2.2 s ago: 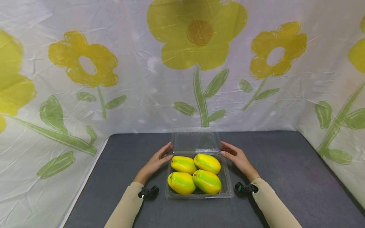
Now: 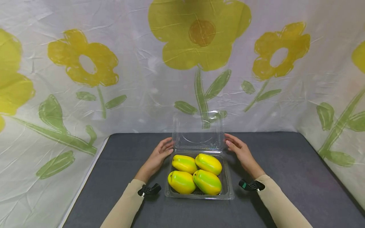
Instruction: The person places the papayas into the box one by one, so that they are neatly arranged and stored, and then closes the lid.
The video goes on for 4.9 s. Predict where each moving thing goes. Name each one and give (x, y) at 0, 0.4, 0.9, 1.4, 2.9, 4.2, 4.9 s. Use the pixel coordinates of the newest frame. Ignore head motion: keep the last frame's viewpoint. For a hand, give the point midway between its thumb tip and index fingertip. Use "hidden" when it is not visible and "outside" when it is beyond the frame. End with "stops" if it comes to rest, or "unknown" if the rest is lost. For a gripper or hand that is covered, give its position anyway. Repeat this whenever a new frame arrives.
clear plastic clamshell box of papayas: (199, 163) (198, 163) (198, 164) (197, 164) (198, 170) (198, 175) (197, 173)
left hand: (170, 143) (169, 141) (167, 133) (165, 129) (158, 147) (165, 185) (165, 183)
right hand: (222, 138) (222, 132) (221, 127) (223, 124) (230, 141) (225, 186) (224, 187)

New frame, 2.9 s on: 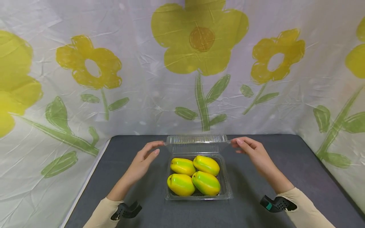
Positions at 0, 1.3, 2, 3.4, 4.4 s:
clear plastic clamshell box of papayas: (198, 170) (198, 176) (197, 174) (195, 158) (195, 156)
left hand: (159, 147) (166, 185) (166, 184) (166, 170) (168, 174)
right hand: (229, 142) (225, 187) (224, 187) (221, 170) (219, 169)

